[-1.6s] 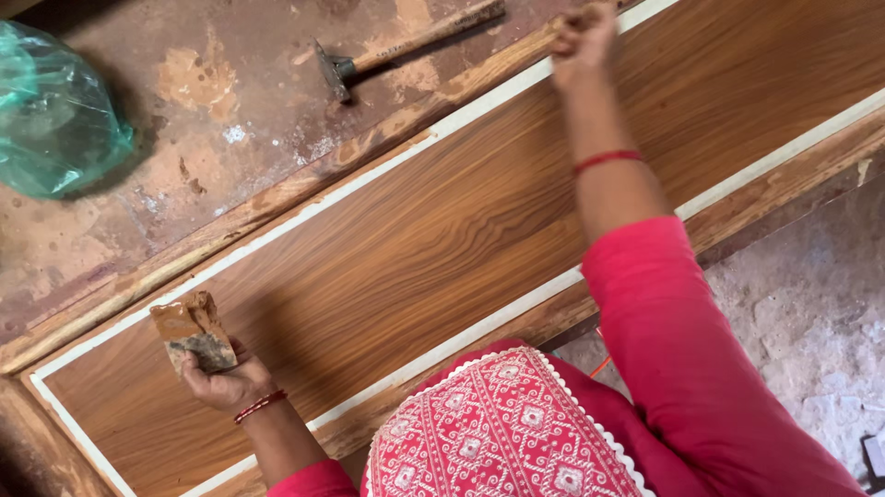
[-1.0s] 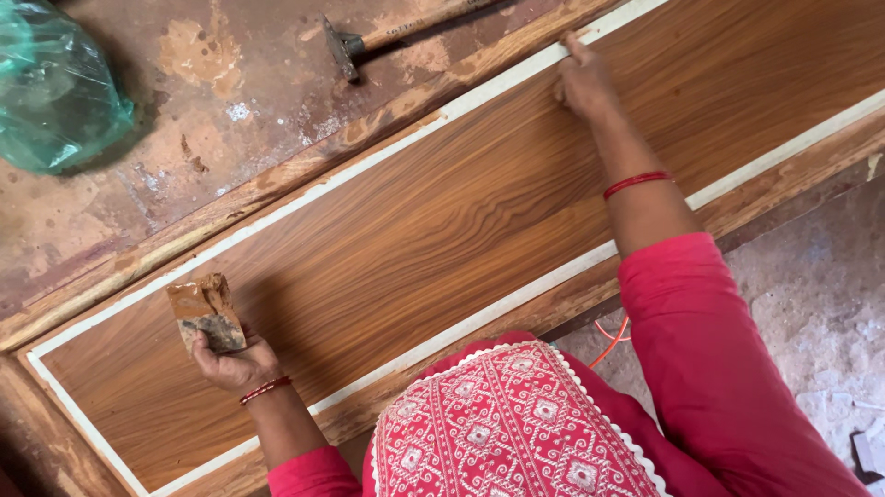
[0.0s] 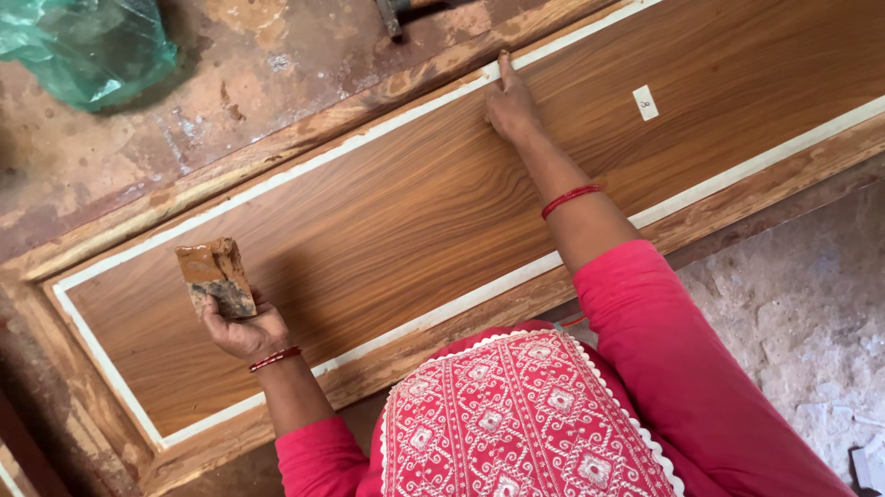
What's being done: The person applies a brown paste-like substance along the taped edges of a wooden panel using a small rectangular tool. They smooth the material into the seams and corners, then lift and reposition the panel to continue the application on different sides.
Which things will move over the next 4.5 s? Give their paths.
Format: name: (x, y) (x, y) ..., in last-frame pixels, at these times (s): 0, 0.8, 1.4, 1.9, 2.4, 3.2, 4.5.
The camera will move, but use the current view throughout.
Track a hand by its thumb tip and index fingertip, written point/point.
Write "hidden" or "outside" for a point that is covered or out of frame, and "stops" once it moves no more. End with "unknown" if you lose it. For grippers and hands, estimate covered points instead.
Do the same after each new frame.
rectangular metal scraper with brown putty: (216, 279) (193, 322) (165, 329) (178, 306) (297, 248) (493, 172) (408, 211)
left hand: (203, 303)/(203, 291) (184, 345)/(184, 332) (157, 353)/(151, 338) (171, 330)/(169, 314) (276, 262)/(287, 253) (479, 189)/(479, 182) (402, 228)/(390, 212)
right hand: (491, 88)/(506, 51) (539, 62)/(550, 45) (579, 8)/(568, 20) (517, 75)/(524, 46) (429, 170)/(413, 142) (557, 202)/(545, 159) outside

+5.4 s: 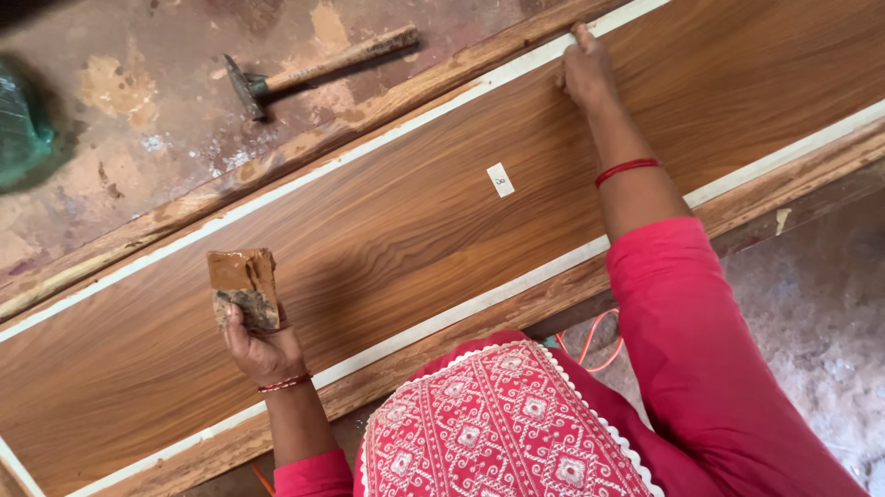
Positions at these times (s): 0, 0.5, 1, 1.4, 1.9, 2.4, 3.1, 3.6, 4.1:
rectangular metal scraper with brown putty: (245, 290) (244, 272) (242, 279) (221, 303) (212, 308) (218, 297) (236, 303) (237, 329) (361, 256)
left hand: (231, 309)/(227, 293) (231, 291)/(227, 277) (227, 298)/(226, 280) (206, 322)/(203, 304) (196, 324)/(187, 302) (206, 320)/(203, 297) (221, 323)/(215, 304) (223, 349)/(218, 326) (342, 271)/(344, 259)
right hand: (573, 52)/(579, 23) (506, 84)/(521, 54) (447, 114)/(453, 85) (533, 74)/(540, 58) (530, 6)/(518, 8) (536, 66)/(532, 51) (479, 123)/(465, 97) (522, 71)/(532, 48) (466, 238)/(452, 204)

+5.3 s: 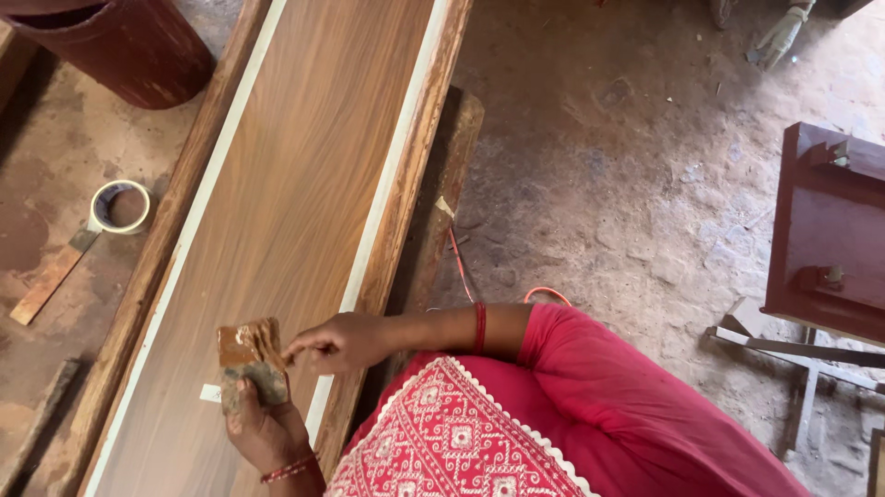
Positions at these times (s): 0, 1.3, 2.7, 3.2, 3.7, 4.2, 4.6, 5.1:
rectangular metal scraper with brown putty: (253, 363) (193, 451) (185, 480) outside outside outside outside outside
left hand: (240, 383)/(235, 369) (191, 470)/(173, 455) outside/(169, 489) outside outside outside outside outside
right hand: (312, 370)/(283, 358) (251, 114)/(268, 116) (261, 143)/(254, 126) (238, 195)/(233, 170) (223, 234)/(221, 202) (241, 190)/(238, 177) (227, 204)/(238, 186) (222, 157)/(223, 165)

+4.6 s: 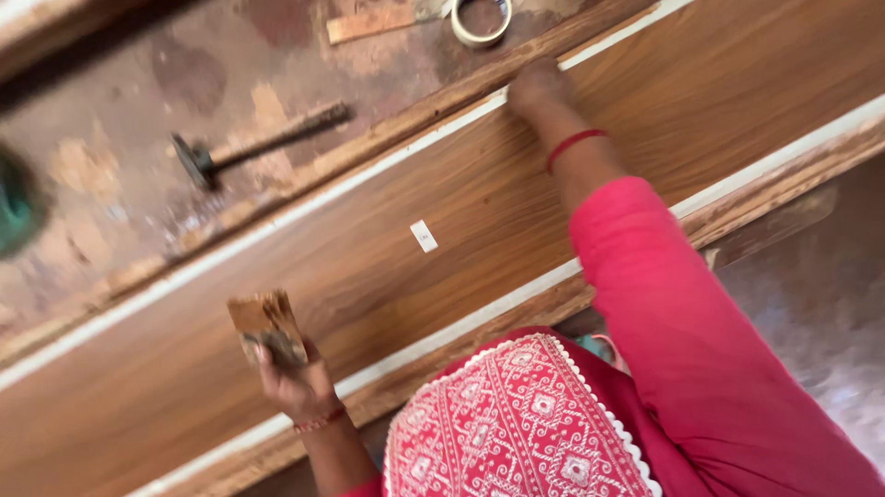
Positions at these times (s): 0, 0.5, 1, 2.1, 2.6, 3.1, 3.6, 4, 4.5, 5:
rectangular metal scraper with brown putty: (267, 329) (261, 333) (275, 328) (270, 350) (256, 365) (256, 351) (267, 346) (306, 321) (438, 244) (535, 186)
left hand: (259, 350)/(257, 331) (253, 357)/(248, 339) (267, 347)/(263, 325) (260, 372)/(257, 351) (250, 387)/(246, 367) (248, 372)/(241, 349) (259, 367)/(257, 348) (294, 337)/(287, 317) (426, 255)/(428, 241) (520, 195)/(517, 186)
right hand: (522, 78)/(541, 70) (562, 35)/(551, 42) (537, 91)/(543, 61) (523, 109)/(524, 75) (513, 77)/(526, 73) (552, 37)/(544, 43) (510, 93)/(517, 69) (412, 161)/(401, 142) (507, 274)/(485, 229) (615, 213)/(583, 199)

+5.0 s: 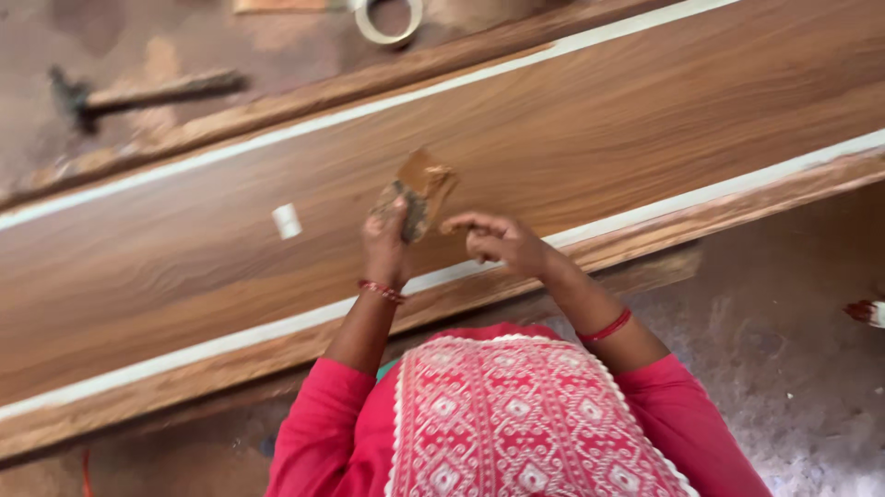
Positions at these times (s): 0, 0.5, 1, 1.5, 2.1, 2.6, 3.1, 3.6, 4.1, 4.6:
rectangular metal scraper with brown putty: (416, 195) (389, 202) (380, 195) (363, 199) (351, 200) (333, 210) (303, 235) (364, 213) (391, 189) (432, 174)
left hand: (398, 200)/(401, 191) (377, 211)/(372, 190) (368, 205)/(363, 187) (351, 211)/(348, 192) (340, 209)/(337, 192) (318, 224)/(317, 203) (287, 249)/(288, 231) (350, 225)/(350, 205) (379, 198)/(378, 182) (423, 185)/(419, 170)
right hand: (471, 234)/(449, 216) (663, 40)/(656, 20) (622, 29)/(627, 41) (703, 13)/(691, 6) (623, 40)/(620, 37) (544, 75)/(559, 46) (568, 63)/(568, 46) (554, 123)/(533, 109) (774, 32)/outside outside

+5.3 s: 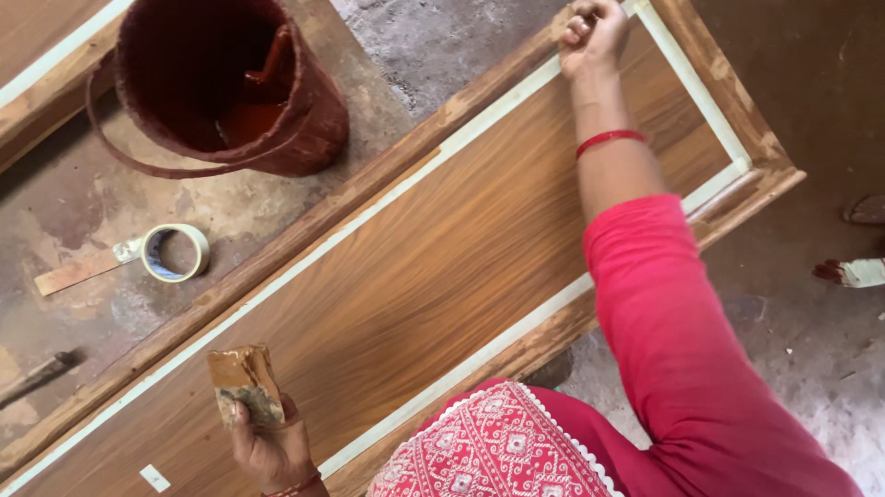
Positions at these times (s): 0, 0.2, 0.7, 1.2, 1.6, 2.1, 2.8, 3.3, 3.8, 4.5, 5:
rectangular metal scraper with brown putty: (246, 387) (250, 380) (255, 381) (270, 359) (323, 309) (335, 297) (287, 344) (277, 353) (276, 353) (281, 345) (276, 356)
left hand: (234, 409)/(234, 389) (240, 402)/(237, 381) (246, 402)/(243, 382) (260, 379)/(256, 360) (309, 326)/(305, 311) (328, 315)/(330, 304) (275, 360)/(271, 341) (262, 371)/(261, 346) (265, 372)/(260, 352) (267, 366)/(267, 343) (261, 377)/(260, 352)
right hand: (595, 3)/(589, 10) (626, 35)/(611, 18) (589, 60)/(588, 29) (532, 90)/(536, 57) (480, 144)/(468, 111) (373, 333)/(331, 302) (553, 89)/(553, 55) (534, 51)/(549, 48) (583, 61)/(575, 37) (502, 115)/(511, 84) (458, 151)/(472, 115)

